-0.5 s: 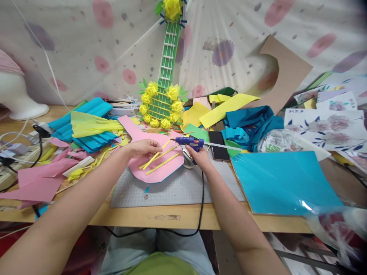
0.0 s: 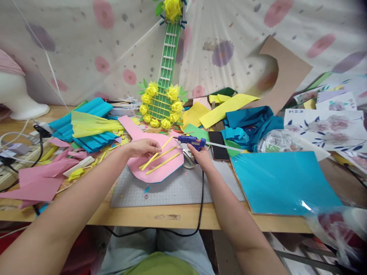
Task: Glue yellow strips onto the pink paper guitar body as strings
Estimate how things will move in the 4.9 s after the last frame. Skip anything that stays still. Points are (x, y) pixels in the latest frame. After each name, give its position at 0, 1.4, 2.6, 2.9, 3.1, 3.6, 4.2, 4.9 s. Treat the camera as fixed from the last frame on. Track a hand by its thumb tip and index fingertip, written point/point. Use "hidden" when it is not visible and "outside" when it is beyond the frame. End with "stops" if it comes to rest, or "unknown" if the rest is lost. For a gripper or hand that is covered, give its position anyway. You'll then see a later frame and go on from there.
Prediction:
left hand: (164, 151)/(159, 152) (151, 149)/(150, 148) (146, 151)/(142, 151) (148, 154)/(143, 154) (148, 156)/(144, 155) stops
right hand: (188, 145)/(190, 151) (178, 141)/(179, 143) (166, 143)/(166, 143) (167, 143)/(168, 144) (167, 143)/(167, 144) (168, 143)/(167, 144) (167, 143)/(167, 144) (172, 135)/(172, 136)

